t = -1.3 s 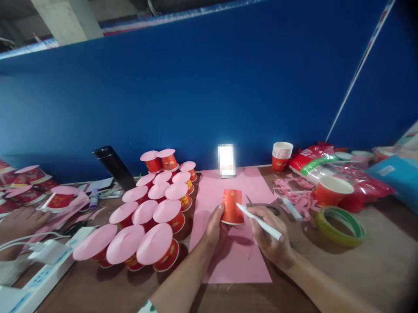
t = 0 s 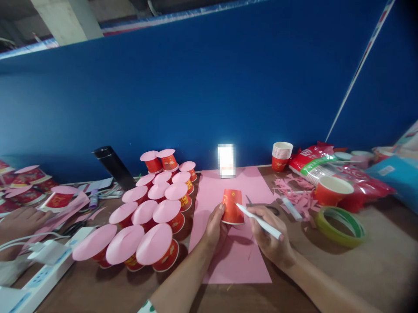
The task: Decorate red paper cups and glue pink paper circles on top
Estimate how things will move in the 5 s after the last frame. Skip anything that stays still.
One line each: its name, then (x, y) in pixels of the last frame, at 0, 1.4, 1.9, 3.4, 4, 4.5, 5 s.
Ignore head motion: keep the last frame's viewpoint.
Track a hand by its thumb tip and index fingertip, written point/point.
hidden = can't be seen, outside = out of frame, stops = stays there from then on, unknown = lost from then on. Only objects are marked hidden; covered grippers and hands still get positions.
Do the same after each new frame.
red paper cup without a pink top: (233, 207) (228, 203) (236, 202) (229, 200) (237, 202) (242, 197) (250, 197)
white glue pen: (260, 223) (253, 214) (255, 212) (255, 210) (258, 213) (263, 208) (266, 206)
left hand: (223, 205)/(232, 205) (218, 203)/(235, 202) (229, 211)/(226, 201) (234, 213)/(216, 197) (239, 219)/(222, 197) (237, 219)/(226, 200) (242, 229)/(240, 209)
right hand: (254, 218)/(248, 213) (241, 220)/(242, 204) (249, 213)/(245, 201) (248, 211)/(246, 200) (244, 212)/(247, 200) (252, 204)/(252, 194) (253, 204)/(255, 191)

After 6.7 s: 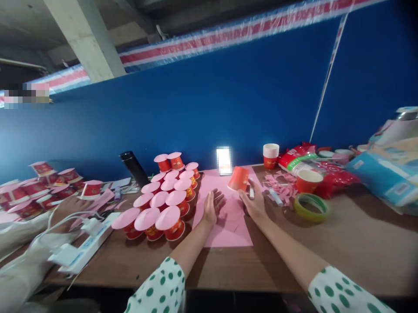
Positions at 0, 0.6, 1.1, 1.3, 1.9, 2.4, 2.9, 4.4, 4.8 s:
red paper cup without a pink top: (239, 179) (247, 178) (248, 178) (248, 178) (247, 179) (247, 178) (245, 179) (225, 192) (225, 191)
white glue pen: (251, 191) (257, 191) (257, 190) (257, 190) (256, 191) (256, 192) (255, 192) (240, 198) (240, 197)
left hand: (210, 190)/(217, 190) (220, 199)/(221, 200) (222, 235)/(206, 216) (223, 236)/(206, 216) (227, 234)/(213, 214) (223, 232)/(213, 214) (218, 218)/(218, 212) (221, 204)/(222, 204) (222, 205)/(223, 205)
right hand: (241, 190)/(247, 179) (245, 187)/(256, 178) (246, 187)/(257, 178) (246, 187)/(257, 179) (245, 187)/(257, 179) (246, 188)/(257, 180) (245, 188)/(256, 180) (230, 203)/(234, 185) (230, 204)/(234, 186)

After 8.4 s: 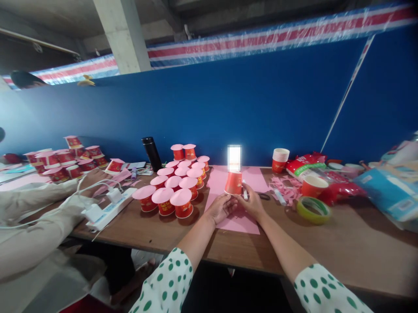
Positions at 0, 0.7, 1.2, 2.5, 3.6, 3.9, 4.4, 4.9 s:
red paper cup without a pink top: (234, 183) (234, 182) (234, 184) (241, 182) (241, 182) (236, 186) (228, 191) (221, 198)
left hand: (231, 195)/(232, 194) (230, 194)/(232, 193) (230, 194)/(231, 193) (232, 196)/(231, 192) (223, 190)/(220, 184) (232, 202)/(223, 183) (227, 201)/(220, 188) (220, 208)/(213, 193)

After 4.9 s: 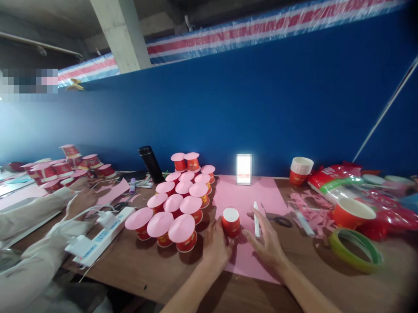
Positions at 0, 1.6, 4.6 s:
white glue pen: (257, 221) (252, 207) hidden
red cup with pink circle top: (163, 229) hidden (205, 161)
red cup with pink circle top: (184, 233) (184, 233) (158, 217)
right hand: (246, 230)/(252, 208) (262, 216)/(251, 202) (205, 167)/(213, 158)

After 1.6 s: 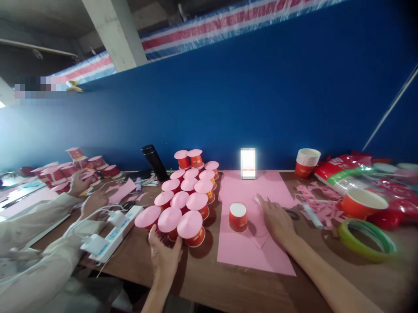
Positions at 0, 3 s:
red cup with pink circle top: (192, 229) (166, 213)
right hand: (269, 209)/(257, 196) (209, 164)/(216, 154)

